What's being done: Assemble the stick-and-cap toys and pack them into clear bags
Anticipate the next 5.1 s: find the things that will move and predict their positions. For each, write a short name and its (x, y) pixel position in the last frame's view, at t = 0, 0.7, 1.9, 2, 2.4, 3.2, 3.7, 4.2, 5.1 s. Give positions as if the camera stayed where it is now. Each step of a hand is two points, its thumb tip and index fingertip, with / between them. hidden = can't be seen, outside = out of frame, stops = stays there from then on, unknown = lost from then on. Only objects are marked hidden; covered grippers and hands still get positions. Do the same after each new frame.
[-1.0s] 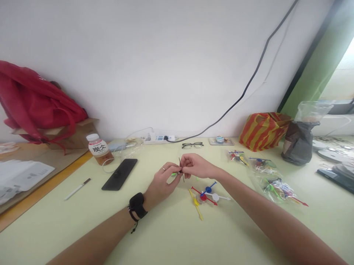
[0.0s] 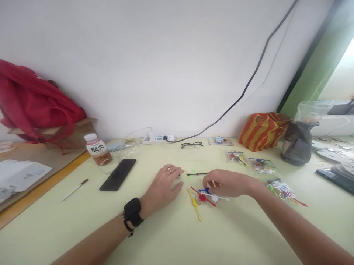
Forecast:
blue round cap: (207, 190) (195, 186) (171, 181) stops
blue arrow stick: (206, 189) (196, 182) (195, 178) stops
red round cap: (202, 198) hidden hidden hidden (187, 191) (186, 195) (177, 184) (177, 179) (177, 179)
red arrow stick: (203, 197) hidden hidden hidden (189, 193) (194, 184) (194, 176) stops
white round cap: (215, 198) (215, 198) (215, 198) (215, 198) (215, 198) (215, 198) (215, 198) (208, 181) (197, 182)
white arrow stick: (217, 197) hidden hidden hidden hidden hidden hidden (207, 177) (198, 179)
left hand: (181, 182)/(186, 173) (185, 192)/(192, 176) (175, 182)/(179, 181) (178, 185)/(183, 181) (187, 195)/(190, 190) (185, 199)/(184, 201) (178, 186)/(178, 186) (177, 183)/(181, 174) (180, 187)/(186, 172)
right hand: (214, 192)/(207, 194) (198, 192)/(198, 188) (201, 188)/(202, 191) (199, 182)/(201, 186) (188, 189)/(192, 193) (195, 191)/(193, 191) (205, 187)/(215, 188) (206, 187)/(207, 183) (199, 184)/(200, 181)

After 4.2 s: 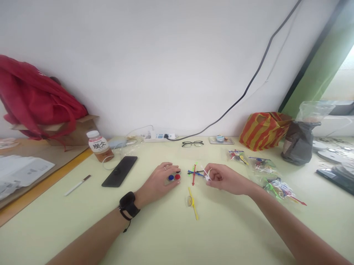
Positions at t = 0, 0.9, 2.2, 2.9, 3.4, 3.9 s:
white round cap: (208, 178) (198, 179) (166, 184) hidden hidden hidden
white arrow stick: (207, 174) (198, 176) stops
yellow round cap: (190, 201) (190, 201) (187, 199) (185, 190) (187, 190) (188, 194)
yellow arrow stick: (193, 204) (193, 204) (186, 194) (186, 191) (188, 189) (189, 193)
left hand: (177, 181)/(182, 172) (180, 184)/(187, 169) (171, 187)/(172, 187) (186, 194)/(187, 192) (189, 195)/(188, 191) (188, 198)/(187, 197)
right hand: (206, 184)/(207, 180) (199, 182)/(200, 179) (191, 201)/(198, 201) (185, 194)/(187, 192) (188, 191)/(188, 192) (191, 201)/(190, 198)

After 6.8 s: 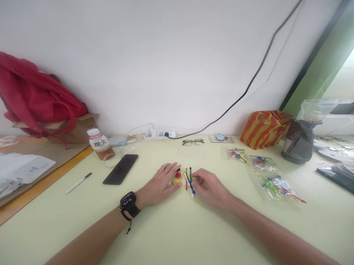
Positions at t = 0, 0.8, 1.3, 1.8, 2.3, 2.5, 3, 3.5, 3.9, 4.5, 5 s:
red arrow stick: (186, 180) (185, 177) (184, 175) (185, 175) (185, 176) hidden hidden hidden (191, 170) (202, 169) (200, 178)
white arrow stick: (189, 184) (187, 182) (185, 181) (185, 176) (184, 182) stops
left hand: (180, 184)/(183, 167) (194, 207)/(197, 198) (188, 196)/(188, 195) (186, 191)/(189, 190) (186, 193)/(190, 179) (187, 194)/(191, 181) (186, 193)/(191, 185) (185, 193)/(191, 186) (185, 193)/(191, 186) (185, 192)/(192, 182) (185, 191)/(189, 180)
right hand: (194, 184)/(191, 182) (197, 180)/(192, 184) (194, 187)/(192, 185) (193, 185)/(191, 187) (195, 178)/(187, 168) (196, 172)/(186, 165) (192, 167)/(186, 170) (194, 167)/(190, 171) (194, 168)/(194, 170) (200, 160)/(197, 161) (197, 168)/(198, 169)

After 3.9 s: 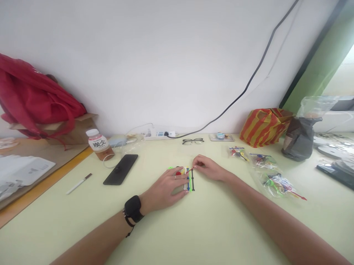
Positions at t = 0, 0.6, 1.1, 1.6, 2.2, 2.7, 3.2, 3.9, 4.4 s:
black arrow stick: (192, 179) (192, 179) (192, 179) (192, 179) (192, 179) (184, 183) (183, 181) stops
green arrow stick: (190, 182) (190, 182) (190, 182) (190, 182) (190, 182) (182, 185) (180, 183) stops
blue arrow stick: (188, 180) (188, 180) (188, 180) (188, 180) (188, 180) (181, 182) (179, 181) (178, 182) (180, 178)
red arrow stick: (191, 169) (202, 168) (200, 177) (200, 179) (201, 180) (185, 185) (183, 182) (184, 180) (185, 179)
white arrow stick: (186, 180) (186, 180) (186, 179) (186, 180) (185, 177) (182, 177) (179, 178) stops
yellow arrow stick: hidden hidden (185, 175) (184, 175) (184, 174) (181, 177) (178, 180) hidden hidden
left hand: (186, 192)/(191, 185) (186, 191)/(192, 181) (185, 190)/(190, 179) (185, 189)/(189, 185) (184, 183)/(187, 167) (181, 179)/(182, 164) (165, 177)/(177, 164) (178, 181)/(182, 167) (181, 186)/(185, 168)
right hand: (195, 167)/(194, 169) (200, 159)/(197, 160) (198, 167)/(198, 168) (195, 174)/(199, 174) (200, 180)/(200, 177) (186, 182)/(180, 178) (184, 178)/(180, 172) (185, 173)/(184, 172) (188, 177)/(186, 180)

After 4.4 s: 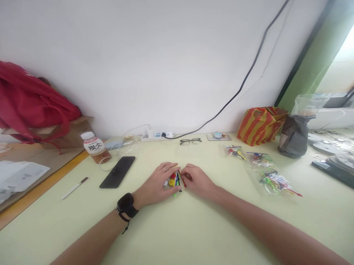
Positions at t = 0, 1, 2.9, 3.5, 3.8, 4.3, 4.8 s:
clear plastic toy bag: (233, 152) (233, 152) (233, 152) (233, 153) (211, 174) (204, 184) (200, 166)
red stick-and-cap toy: hidden hidden hidden hidden hidden (203, 186) (200, 176)
yellow stick-and-cap toy: hidden hidden hidden hidden hidden (205, 175) (205, 167)
left hand: (179, 187)/(182, 169) (177, 193)/(178, 165) (205, 157)/(213, 158) (181, 153)/(181, 153) (186, 161)/(185, 160) (199, 168)/(198, 168) (201, 154)/(198, 155)

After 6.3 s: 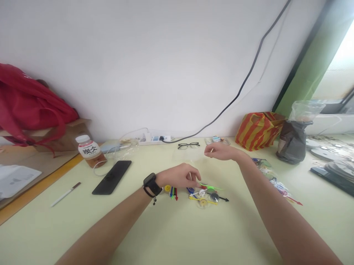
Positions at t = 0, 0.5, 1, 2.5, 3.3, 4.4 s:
blue arrow stick: (194, 197) (190, 196) (195, 200) (205, 190) (206, 176) hidden
blue round cap: (191, 190) (187, 192) (190, 194) (187, 180) (184, 180) hidden
red stick-and-cap toy: (202, 188) (208, 190) (213, 193) (223, 198) (223, 198) (206, 174)
black stick-and-cap toy: (216, 197) (226, 205) (238, 213) stops
yellow stick-and-cap toy: (203, 202) (203, 205) (219, 212) (223, 216) stops
green stick-and-cap toy: (211, 190) (213, 194) (215, 198) (231, 203) stops
left hand: (200, 191)/(200, 185) (186, 200)/(192, 189) (188, 200)/(193, 196) (189, 188)/(190, 185) (181, 183)/(184, 176) (207, 182)/(212, 174)
right hand: (206, 156)/(206, 158) (198, 192)/(197, 190) (214, 204)/(212, 203) (206, 175)/(205, 166) (220, 192)/(219, 192) (204, 180)/(205, 170)

